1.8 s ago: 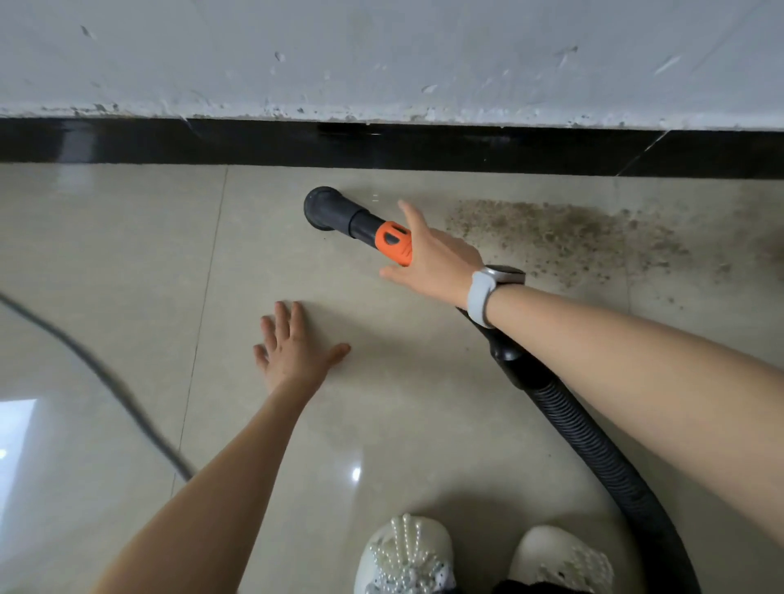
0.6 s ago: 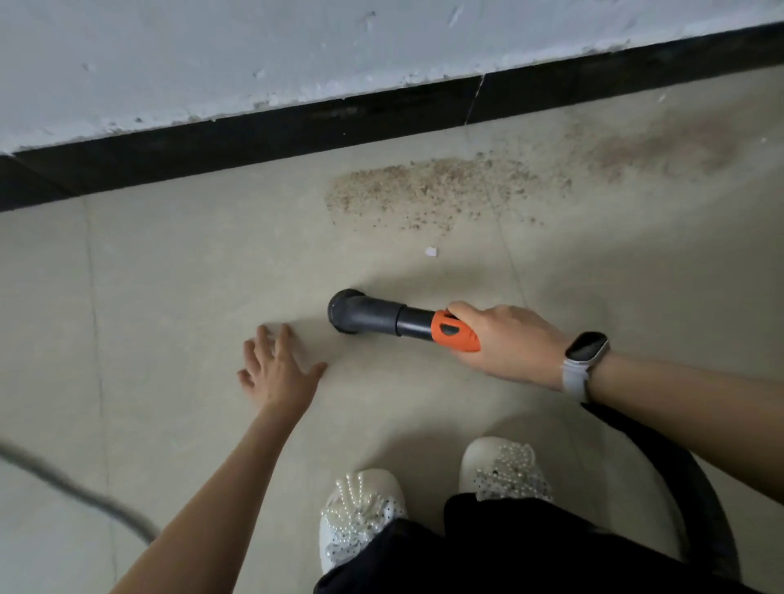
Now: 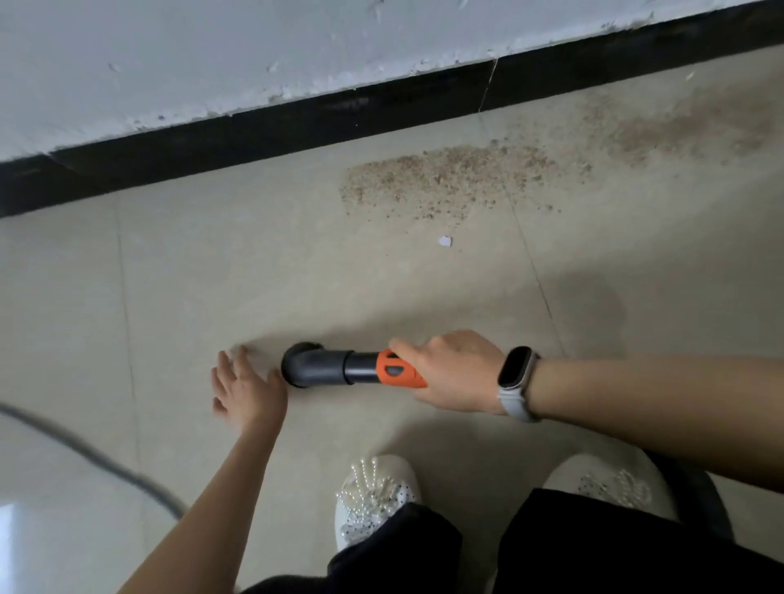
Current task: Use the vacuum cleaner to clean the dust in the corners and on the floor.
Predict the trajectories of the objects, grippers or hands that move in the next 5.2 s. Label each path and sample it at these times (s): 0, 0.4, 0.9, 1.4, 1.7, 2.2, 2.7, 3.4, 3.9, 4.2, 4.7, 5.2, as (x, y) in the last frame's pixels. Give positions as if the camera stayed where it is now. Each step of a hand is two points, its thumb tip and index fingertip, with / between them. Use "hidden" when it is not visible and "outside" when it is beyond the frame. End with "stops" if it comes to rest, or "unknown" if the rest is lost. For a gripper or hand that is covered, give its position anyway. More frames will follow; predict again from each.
black and orange vacuum wand with hose: (401, 370) (446, 318) (560, 288) (428, 308) (436, 260) (410, 224) (424, 226) (526, 181) (424, 223) (439, 255) (518, 212) (475, 236)
left hand: (269, 370)/(237, 347) (329, 353)/(293, 322) (423, 348)/(388, 290) (360, 345)/(297, 305) (361, 345)/(294, 303) (361, 345)/(295, 301) (361, 345)/(296, 302) (365, 343)/(305, 298) stops
right hand: (408, 376)/(395, 347) (448, 322)/(444, 297) (562, 294)/(567, 266) (432, 335)/(438, 313) (440, 285)/(465, 278) (413, 249)/(436, 246) (426, 252)/(447, 250) (514, 206)/(530, 217) (425, 251)/(445, 251) (443, 281)/(469, 275) (511, 238)/(533, 244) (471, 265)/(497, 267)

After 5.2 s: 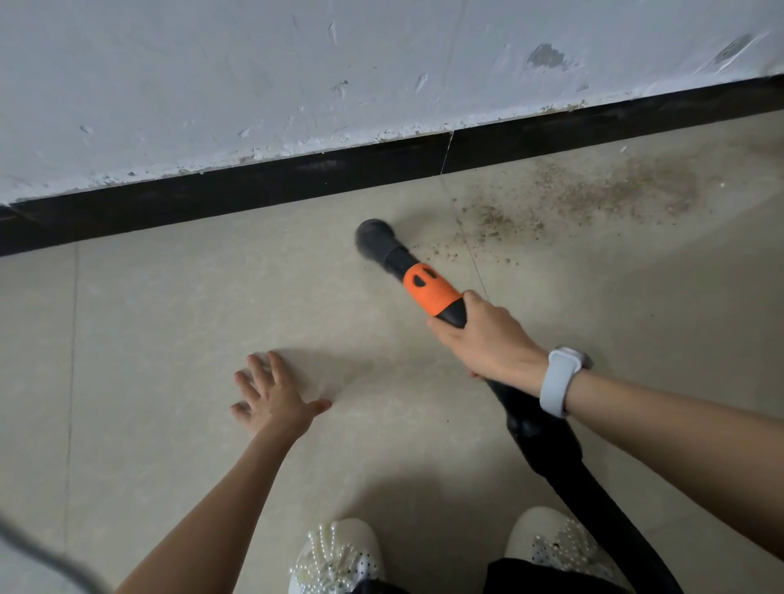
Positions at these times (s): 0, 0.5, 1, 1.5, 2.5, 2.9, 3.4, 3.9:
black and orange vacuum wand with hose: (431, 289) (472, 290) (403, 333) (473, 314) (559, 355) (511, 251) (461, 239) (474, 283)
left hand: (327, 397)/(266, 349) (327, 396)/(267, 350) (325, 396)/(269, 351) (326, 395)/(270, 351) (396, 387)/(371, 336) (372, 398)/(343, 338) stops
right hand: (428, 317)/(453, 318) (467, 316)/(492, 321) (402, 362)/(431, 356) (469, 341)/(493, 345) (551, 381)/(571, 391) (503, 275)/(519, 286) (458, 264)/(472, 272) (475, 310)/(492, 316)

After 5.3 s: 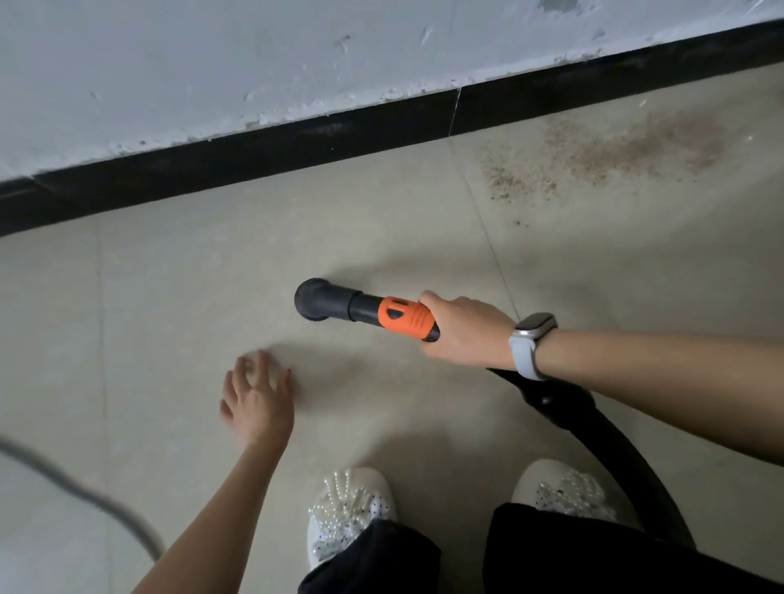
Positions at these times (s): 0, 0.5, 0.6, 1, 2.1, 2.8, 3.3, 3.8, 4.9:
black and orange vacuum wand with hose: (405, 317) (511, 356) (547, 379) (641, 401) hidden hidden hidden hidden (551, 147)
left hand: (283, 369)/(261, 354) (350, 371)/(327, 338) (377, 365)/(358, 328) (449, 356)/(439, 311) unknown
right hand: (426, 339)/(432, 317) (528, 375)/(526, 356) (563, 403)/(558, 381) (652, 424)/(644, 396) unknown

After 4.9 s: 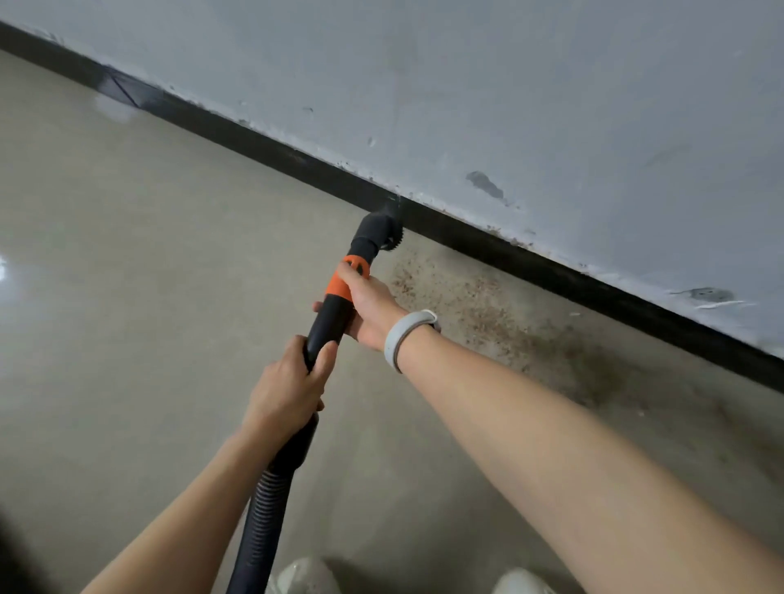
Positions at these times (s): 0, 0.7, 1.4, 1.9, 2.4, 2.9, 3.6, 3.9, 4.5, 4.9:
black and orange vacuum wand with hose: (348, 278) (387, 295) (451, 318) (503, 335) (540, 345) (393, 314) (361, 303) (379, 316) (438, 328) (473, 346)
left hand: (329, 342)/(316, 363) (369, 345)/(363, 363) (425, 366)/(414, 380) (471, 378)/(454, 388) (506, 384)/(488, 394) (369, 365)/(357, 385) (340, 351)/(327, 371) (354, 362)/(340, 382) (409, 371)/(390, 388) (441, 387)/(421, 402)
right hand: (333, 267)/(337, 284) (375, 284)/(373, 304) (438, 306)/(432, 316) (492, 320)/(484, 336) (526, 327)/(515, 342) (379, 301)/(375, 321) (351, 291)/(343, 310) (368, 304)/(362, 321) (427, 314)/(418, 326) (461, 331)/(451, 345)

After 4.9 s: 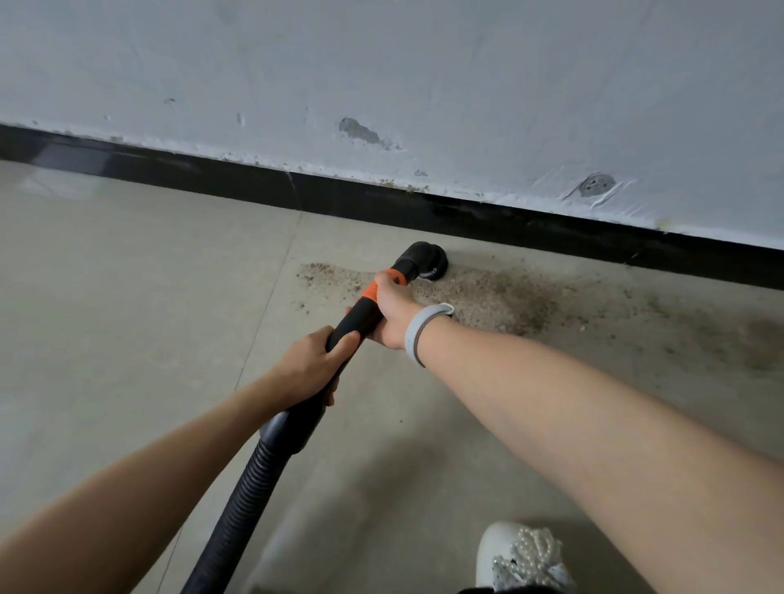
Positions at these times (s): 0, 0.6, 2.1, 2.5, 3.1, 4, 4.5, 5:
black and orange vacuum wand with hose: (383, 287) (464, 290) (408, 283) (258, 305) (216, 276) (206, 352) (221, 367) (230, 344)
left hand: (356, 333)/(340, 356) (436, 330)/(416, 347) (385, 334)/(366, 346) (244, 365)/(234, 389) (214, 329)/(205, 356) (191, 423)/(184, 449) (199, 439)/(189, 468) (213, 409)/(208, 435)
right hand: (371, 278)/(365, 296) (449, 278)/(443, 294) (395, 274)/(393, 290) (251, 297)/(251, 318) (216, 270)/(215, 288) (204, 344)/(203, 366) (219, 354)/(213, 381) (230, 332)/(225, 357)

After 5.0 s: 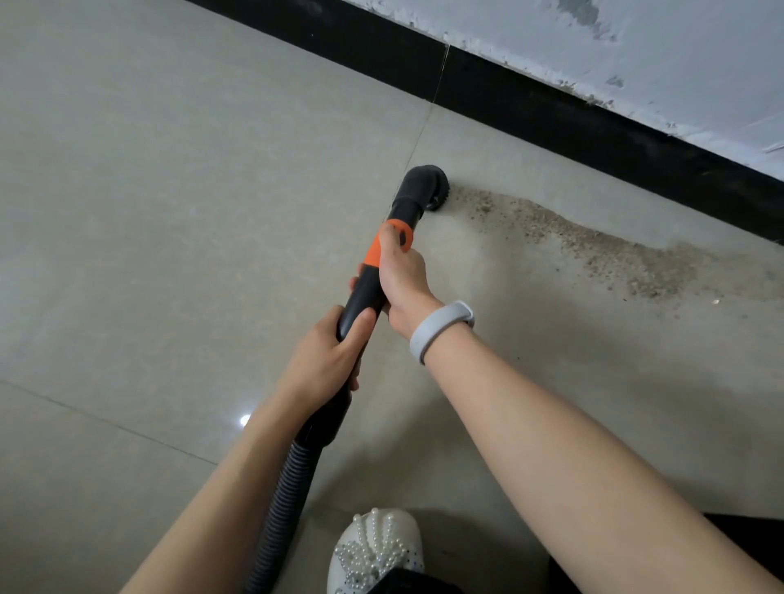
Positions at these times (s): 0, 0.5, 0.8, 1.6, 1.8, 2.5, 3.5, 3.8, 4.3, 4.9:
black and orange vacuum wand with hose: (387, 245) (390, 220) (417, 268) (435, 231) (448, 279) (462, 230) (492, 231) (503, 296) (505, 234) (561, 339)
left hand: (371, 312)/(358, 337) (373, 284)/(363, 309) (391, 335)/(375, 356) (411, 292)/(393, 317) (418, 343)/(395, 365) (437, 290)/(418, 314) (467, 287)/(446, 312) (469, 356)/(447, 374) (482, 293)/(458, 315) (516, 389)/(488, 399)
right hand: (381, 231)/(374, 258) (382, 204)/(376, 232) (413, 252)/(402, 278) (428, 217)/(415, 243) (444, 263)/(428, 288) (456, 216)/(444, 240) (488, 217)/(474, 241) (500, 278)/(479, 301) (500, 220)/(487, 243) (559, 321)/(531, 335)

